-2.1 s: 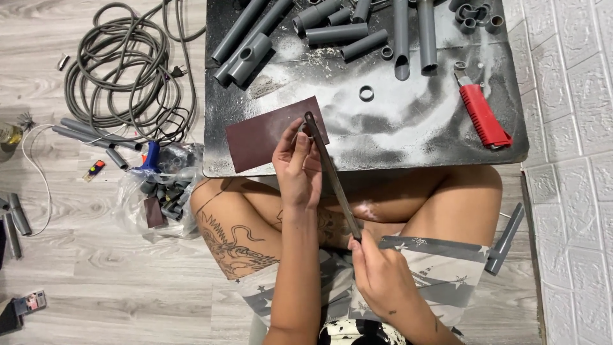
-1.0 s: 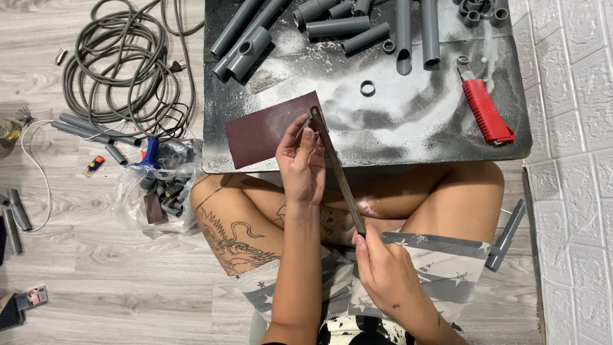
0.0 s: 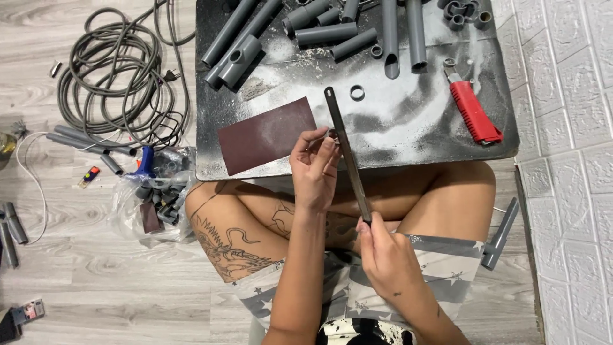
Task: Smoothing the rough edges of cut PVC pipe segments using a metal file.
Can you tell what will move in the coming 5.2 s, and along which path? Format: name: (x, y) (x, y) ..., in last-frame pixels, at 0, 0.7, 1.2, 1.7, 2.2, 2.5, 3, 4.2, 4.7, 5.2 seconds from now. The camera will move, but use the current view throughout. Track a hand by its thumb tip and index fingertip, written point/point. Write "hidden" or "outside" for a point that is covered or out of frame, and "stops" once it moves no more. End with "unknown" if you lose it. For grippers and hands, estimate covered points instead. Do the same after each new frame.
long flat metal file: (348, 155) (346, 154) (360, 140) (363, 125) (344, 114) (336, 116) (342, 110) (353, 112) stops
small gray PVC ring: (332, 135) (331, 135) (350, 141) (358, 147) (337, 133) (329, 129) (335, 132) (343, 137) stops
left hand: (329, 141)/(325, 134) (329, 141)/(325, 134) (351, 147)/(345, 140) (358, 153)/(351, 147) (332, 136)/(331, 130) (326, 134)/(319, 127) (332, 138)/(328, 132) (344, 141)/(339, 134) stops
right hand: (364, 229)/(360, 232) (362, 227)/(358, 226) (369, 217)/(362, 219) (371, 207)/(369, 213) (360, 197)/(365, 207) (352, 194)/(359, 207) (358, 187)/(359, 202) (362, 187)/(352, 196) (361, 185)/(352, 195) (359, 188)/(347, 198)

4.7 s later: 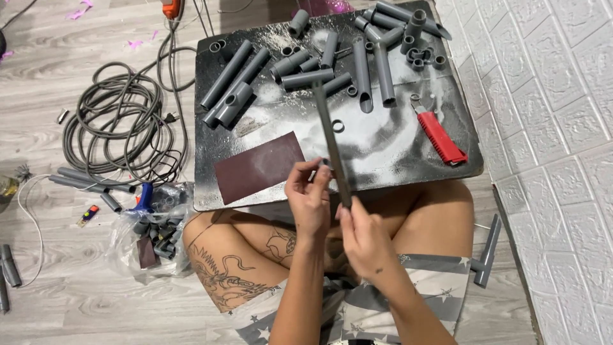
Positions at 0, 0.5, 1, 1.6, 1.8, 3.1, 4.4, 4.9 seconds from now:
long flat metal file: (332, 144) (332, 143) (332, 145) (324, 149) (329, 144) (372, 127) (350, 152) (362, 152)
small gray PVC ring: (326, 163) (326, 161) (325, 163) (317, 164) (323, 166) (325, 165) (349, 176) (346, 187)
left hand: (326, 166)/(321, 160) (325, 166)/(319, 160) (325, 169)/(320, 164) (317, 167)/(314, 164) (323, 170)/(321, 164) (315, 164)/(320, 155) (352, 179)/(348, 170) (353, 191)/(352, 176)
right hand: (344, 207)/(337, 217) (342, 209)/(332, 220) (344, 211)/(335, 219) (338, 216)/(338, 211) (339, 212)/(338, 207) (385, 202)/(367, 208) (364, 211)/(364, 214) (367, 220)/(360, 227)

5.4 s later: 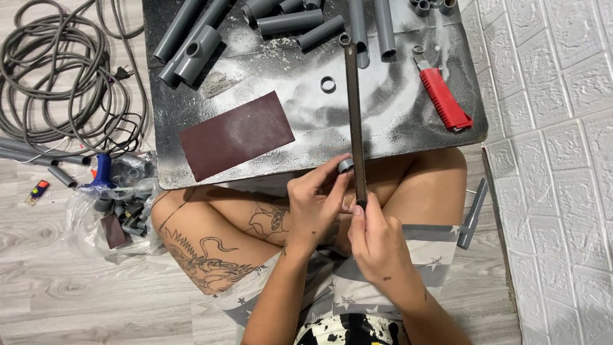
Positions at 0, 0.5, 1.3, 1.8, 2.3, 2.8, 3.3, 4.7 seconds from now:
long flat metal file: (355, 126) (362, 118) (357, 110) (353, 115) (344, 124) (343, 128) (348, 127) (325, 153)
small gray PVC ring: (346, 165) (353, 169) (352, 171) (352, 179) (345, 185) (346, 186) (350, 185) (320, 172)
left hand: (346, 173)/(348, 157) (353, 176)/(355, 160) (344, 170)/(361, 160) (344, 176)/(366, 168) (350, 192)/(365, 189) (346, 194)/(350, 190) (349, 192)/(352, 186) (322, 177)/(322, 189)
right hand: (357, 210)/(354, 217) (364, 201)/(360, 209) (363, 206)/(361, 204) (358, 208)/(359, 192) (359, 217)/(357, 216) (361, 218)/(359, 223) (364, 215)/(362, 215) (354, 231)/(354, 233)

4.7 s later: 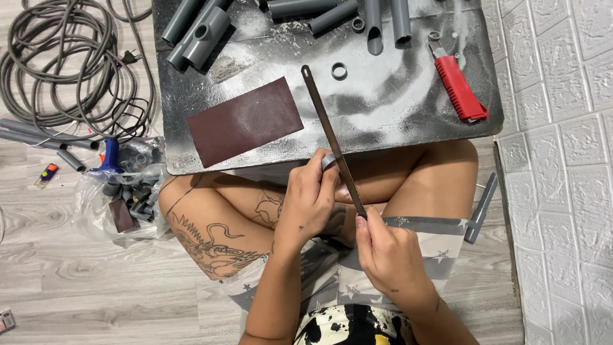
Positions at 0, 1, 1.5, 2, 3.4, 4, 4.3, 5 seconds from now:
small gray PVC ring: (329, 161) (325, 157) (324, 157) (329, 163) (347, 172) stops
left hand: (330, 166)/(330, 178) (328, 163)/(327, 176) (329, 161)/(327, 177) (337, 167)/(348, 171) (351, 176)/(353, 183) (353, 179)/(354, 189) (356, 181)/(366, 187) (352, 180)/(363, 184)

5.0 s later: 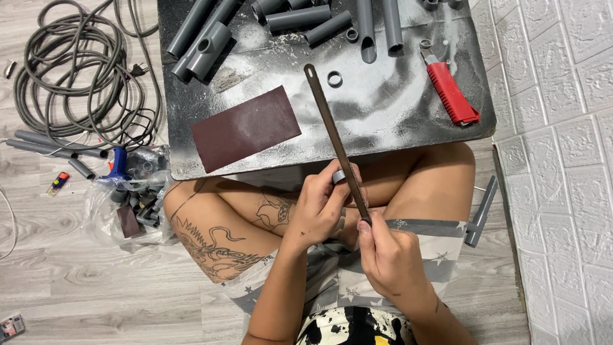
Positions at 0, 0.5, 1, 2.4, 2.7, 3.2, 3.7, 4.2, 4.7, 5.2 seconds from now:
long flat metal file: (337, 145) (346, 139) (371, 123) (371, 126) (359, 128) (359, 123) (352, 125) (338, 132) (338, 126) (334, 138)
small gray PVC ring: (339, 176) (343, 169) (356, 181) (354, 184) (352, 181) (352, 170) (345, 163) (335, 154) (340, 158) (332, 155)
left hand: (347, 181)/(357, 185) (347, 171)/(351, 173) (361, 181)/(373, 171) (351, 190)/(359, 184) (351, 184)/(365, 174) (350, 175)/(360, 158) (350, 170)/(354, 155) (335, 158)/(342, 145) (339, 161)/(346, 150) (326, 155)/(339, 145)
right hand: (364, 225)/(364, 230) (366, 222)/(364, 228) (381, 219)/(374, 220) (373, 224)/(364, 225) (369, 222)/(364, 228) (364, 217)/(364, 223) (360, 214)/(359, 215) (353, 217)/(349, 218) (357, 209)/(357, 214) (353, 221)/(358, 229)

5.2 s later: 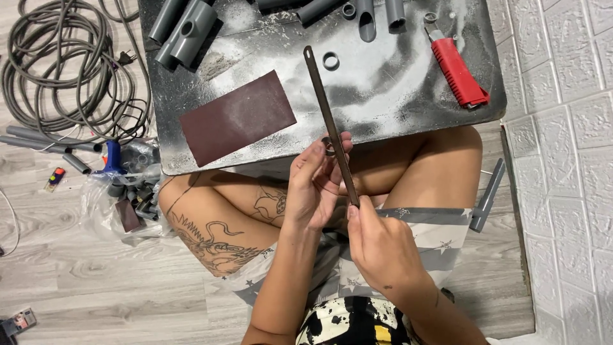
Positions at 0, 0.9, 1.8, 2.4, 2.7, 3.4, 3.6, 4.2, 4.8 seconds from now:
long flat metal file: (330, 127) (336, 126) (331, 113) (329, 106) (333, 104) (339, 98) (344, 97) (322, 106) (336, 83)
small gray PVC ring: (329, 146) (333, 146) (330, 147) (329, 145) (332, 147) (340, 153) (342, 152) (323, 138) (341, 147)
left hand: (322, 145)/(335, 135) (325, 148)/(339, 140) (324, 149)/(333, 136) (323, 149)/(330, 135) (328, 150)/(334, 137) (338, 155)/(343, 141) (335, 152)/(341, 139) (325, 141)/(333, 128) (339, 148)/(344, 135)
right hand: (352, 214)/(357, 222) (350, 212)/(346, 220) (343, 200)/(335, 208) (345, 191)/(339, 204) (350, 192)/(340, 200) (350, 191)/(342, 192) (348, 193)/(345, 190) (342, 188)/(339, 186) (350, 171)/(345, 191)

